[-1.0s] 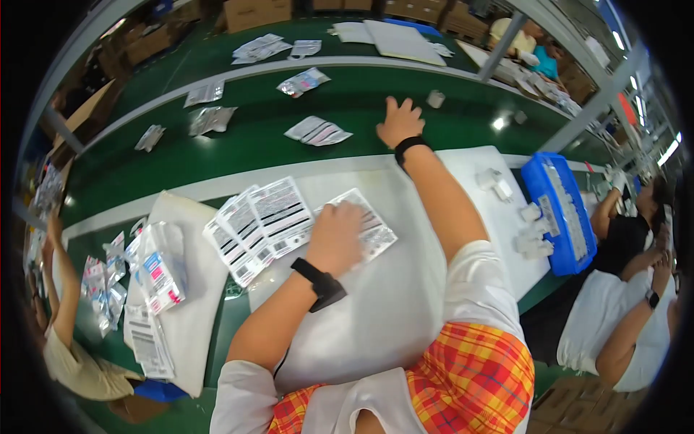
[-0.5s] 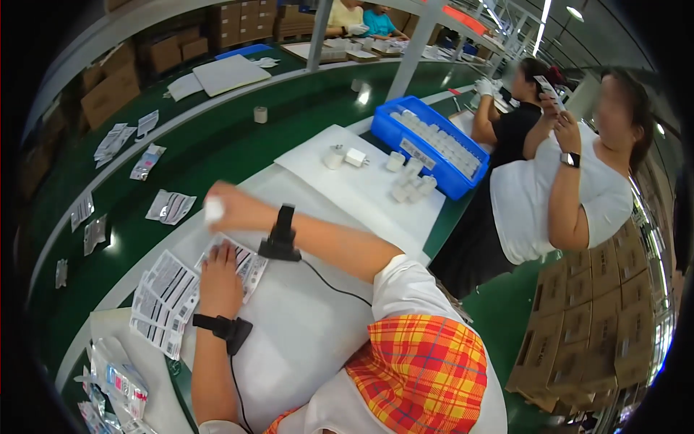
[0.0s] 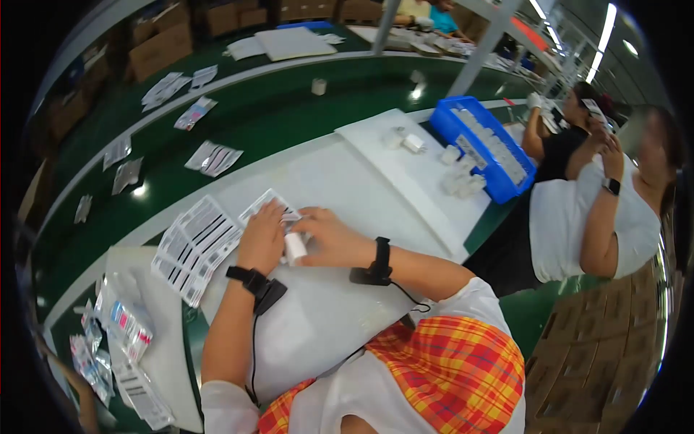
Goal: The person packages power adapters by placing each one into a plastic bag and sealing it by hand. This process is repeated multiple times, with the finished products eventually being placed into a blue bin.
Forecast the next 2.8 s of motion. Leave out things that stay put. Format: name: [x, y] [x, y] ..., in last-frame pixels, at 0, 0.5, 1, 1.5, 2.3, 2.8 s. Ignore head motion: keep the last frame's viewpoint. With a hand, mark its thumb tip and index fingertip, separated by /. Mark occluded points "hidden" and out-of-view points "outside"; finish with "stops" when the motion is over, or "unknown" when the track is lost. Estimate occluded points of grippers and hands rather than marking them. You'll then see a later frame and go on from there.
printed plastic packaging bag: [272, 218] [279, 214] [295, 217] [295, 205] [292, 197] [301, 208]
white power adapter: [295, 246] [296, 241] [296, 235] [297, 229] hidden hidden
left hand: [280, 226]/[279, 209] [299, 236]/[288, 202] [289, 221]/[277, 195] [285, 206]/[293, 218] [273, 198]/[277, 194] [292, 241]/[302, 226]
right hand: [303, 263]/[298, 232] [307, 231]/[304, 213] [311, 208]/[309, 194] [308, 200]/[303, 212] [316, 187]/[310, 194] [311, 247]/[302, 245]

